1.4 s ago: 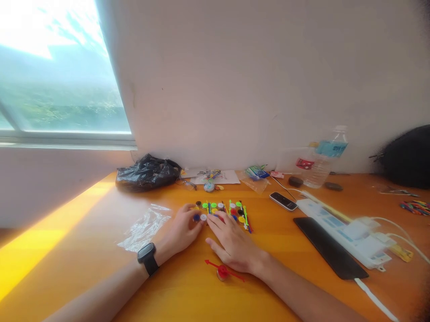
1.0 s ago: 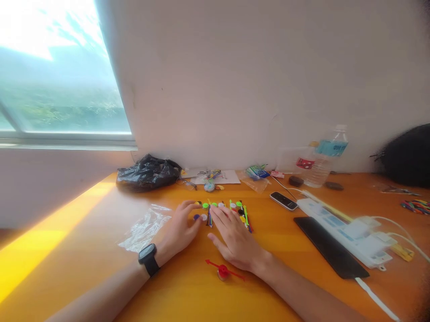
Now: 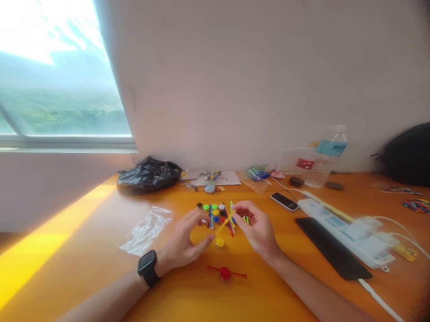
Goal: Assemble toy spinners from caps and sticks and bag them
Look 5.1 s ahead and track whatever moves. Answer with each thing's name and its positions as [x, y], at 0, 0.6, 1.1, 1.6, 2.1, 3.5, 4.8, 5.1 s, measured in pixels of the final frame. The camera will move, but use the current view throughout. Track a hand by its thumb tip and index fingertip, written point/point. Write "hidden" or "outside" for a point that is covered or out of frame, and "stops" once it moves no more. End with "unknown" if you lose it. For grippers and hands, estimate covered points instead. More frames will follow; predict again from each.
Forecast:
red spinner with arrow stick: [225, 273] [225, 273] [225, 273] [225, 273] [225, 273] [225, 273] [266, 256] [272, 255]
yellow cap: [220, 242] [220, 242] [220, 242] [220, 245] [220, 246] [220, 244] [264, 251] [268, 251]
yellow arrow stick: [225, 223] [220, 230] [221, 238] [220, 240] [220, 242] [219, 243] [268, 259] [272, 257]
left hand: [212, 234]/[213, 227] [214, 230]/[215, 237] [217, 238]/[220, 245] [216, 241]/[217, 251] [219, 243]/[215, 253] [203, 219]/[205, 214] [199, 223]/[207, 214] [195, 219]/[203, 214]
right hand: [233, 213]/[233, 211] [222, 231]/[223, 234] [225, 238]/[226, 240] [222, 241]/[225, 245] [221, 243]/[224, 243] [222, 232]/[223, 234] [281, 264]/[265, 265] [288, 271]/[264, 254]

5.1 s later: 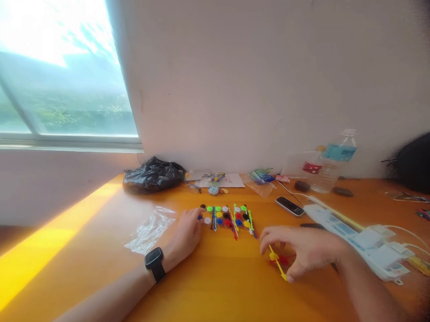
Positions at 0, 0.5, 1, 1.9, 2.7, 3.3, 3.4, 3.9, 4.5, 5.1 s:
red spinner with arrow stick: [280, 261] [280, 261] [273, 243] hidden [282, 241] stops
yellow cap: [273, 257] [273, 258] [276, 241] hidden [277, 235] stops
yellow arrow stick: [277, 263] [279, 264] [279, 245] hidden [278, 233] stops
blue cap: [201, 220] hidden hidden hidden [220, 239] [227, 254] [225, 253] [225, 253] [226, 253] hidden
blue arrow stick: hidden hidden hidden hidden [245, 210] [229, 229] [226, 233] [221, 242] [220, 249] [220, 250]
left hand: [200, 220]/[207, 216] [212, 227]/[212, 230] [212, 228]/[212, 232] [207, 224]/[208, 229] [226, 247]/[229, 243] [227, 250]/[216, 239] [223, 241]/[218, 236] [219, 244]/[224, 246] [226, 252]/[226, 255] [226, 253]/[225, 255]
right hand: [294, 279]/[269, 259] [255, 245]/[255, 237] [286, 255]/[274, 251] [243, 218]/[246, 223] [243, 210]/[240, 222] [237, 230]/[231, 235] [235, 235]/[231, 237] [229, 242]/[228, 242] [227, 248]/[227, 247] [228, 249]/[227, 248]

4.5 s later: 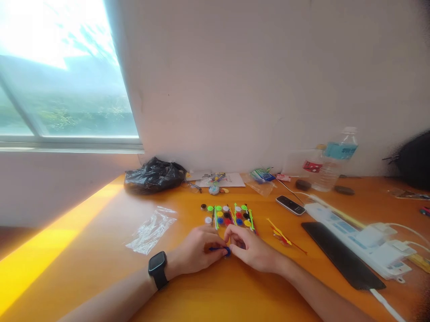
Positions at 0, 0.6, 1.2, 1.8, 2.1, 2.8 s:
left hand: [226, 251]/[227, 254] [226, 251]/[225, 254] [223, 249]/[221, 256] [218, 230]/[223, 230] [213, 224]/[213, 242] [201, 220]/[213, 210]
right hand: [228, 247]/[228, 246] [229, 248]/[228, 247] [230, 249]/[231, 249] [225, 235]/[230, 248] [227, 233]/[231, 244] [227, 257]/[221, 260]

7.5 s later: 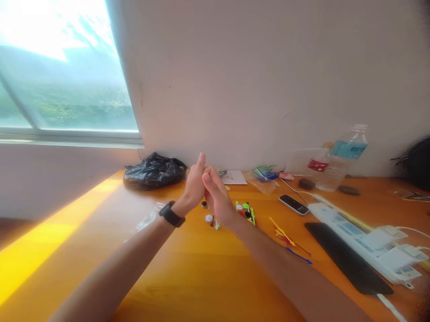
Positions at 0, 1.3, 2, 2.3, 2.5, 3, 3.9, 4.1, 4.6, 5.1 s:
green cap: hidden [209, 203] [209, 202] [208, 189] [213, 193] [225, 245] stops
green arrow stick: hidden [217, 217] [216, 214] [214, 198] [220, 186] [235, 220] [229, 227] [226, 229] [224, 233] [228, 236]
left hand: [204, 154]/[204, 180] [211, 207]/[206, 207] [211, 205]/[208, 204] [211, 193]/[206, 194] [216, 199]/[209, 196] [230, 256]/[228, 246] unknown
right hand: [205, 173]/[207, 186] [215, 206]/[219, 205] [213, 200]/[219, 203] [214, 185]/[217, 189] [221, 170]/[225, 176] [234, 217]/[240, 226] [230, 227]/[231, 235] [229, 231]/[231, 239] [229, 236]/[227, 237] [230, 235]/[231, 237]

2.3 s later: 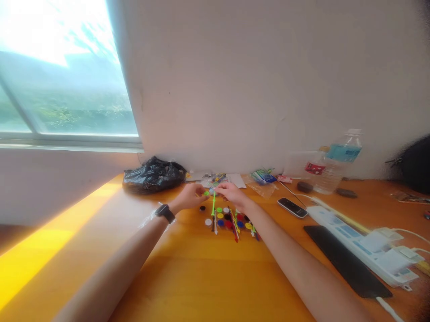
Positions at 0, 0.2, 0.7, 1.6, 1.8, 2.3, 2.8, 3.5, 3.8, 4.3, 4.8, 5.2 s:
green cap: [207, 193] [212, 197] [224, 249] stops
green arrow stick: [214, 202] [219, 190] [234, 224] [228, 231] [226, 233] [224, 237] [227, 240] [222, 244] [226, 242] [225, 245] stops
left hand: [211, 197]/[205, 197] [216, 203]/[208, 200] [230, 261]/[227, 250] unknown
right hand: [214, 189]/[217, 193] [220, 174]/[224, 180] [233, 220]/[239, 230] [229, 231]/[231, 239] [228, 234]/[230, 243] [229, 239]/[227, 241] [230, 239]/[231, 241] [229, 242]/[229, 243] [228, 242]/[229, 243] [228, 243]/[230, 248] stops

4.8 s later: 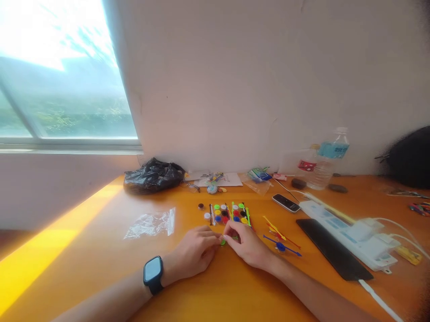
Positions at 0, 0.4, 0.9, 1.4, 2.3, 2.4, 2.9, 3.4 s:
left hand: [217, 246]/[222, 252] [217, 248]/[222, 254] [219, 247]/[226, 253] [218, 246]/[229, 248] [214, 246]/[221, 254] [214, 246]/[219, 255] [213, 231]/[219, 223] [210, 226]/[214, 220]
right hand: [225, 236]/[226, 240] [225, 236]/[227, 240] [227, 236]/[226, 241] [227, 237]/[226, 239] [227, 239]/[227, 242] [228, 240]/[227, 243] [228, 227]/[228, 233] [228, 231]/[225, 230]

